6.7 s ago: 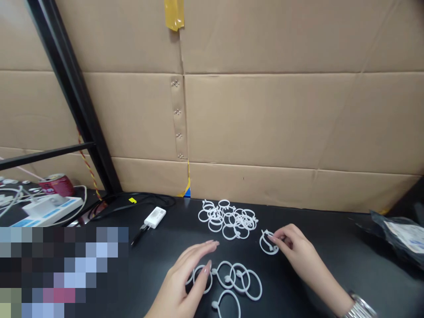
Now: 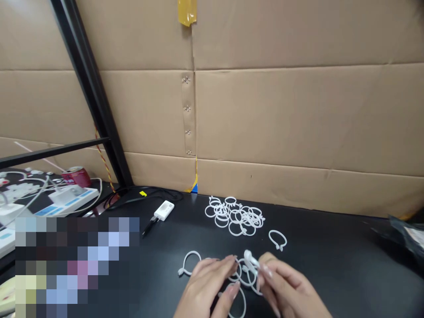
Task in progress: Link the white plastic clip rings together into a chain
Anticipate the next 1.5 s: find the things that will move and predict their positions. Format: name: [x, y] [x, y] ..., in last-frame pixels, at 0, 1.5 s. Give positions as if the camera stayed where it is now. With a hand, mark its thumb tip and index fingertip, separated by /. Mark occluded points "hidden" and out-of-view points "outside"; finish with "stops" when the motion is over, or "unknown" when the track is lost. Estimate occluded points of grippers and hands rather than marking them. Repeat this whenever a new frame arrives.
white plastic clip ring: [250, 269] [272, 269]
white plastic clip ring: [278, 239] [285, 249]
left hand: [239, 288]/[241, 264] [216, 268]/[227, 247]
right hand: [262, 266]/[260, 289] [276, 236]/[282, 248]

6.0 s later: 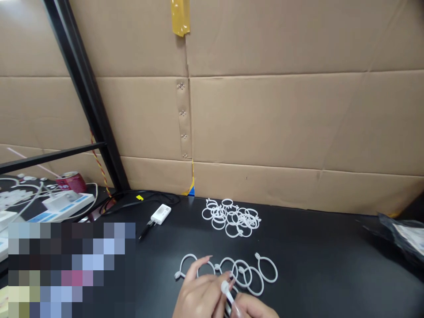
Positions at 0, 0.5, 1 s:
white plastic clip ring: [229, 296] [229, 302] [243, 271]
left hand: [220, 287]/[233, 287] [224, 292]/[236, 295] [218, 280]/[232, 262]

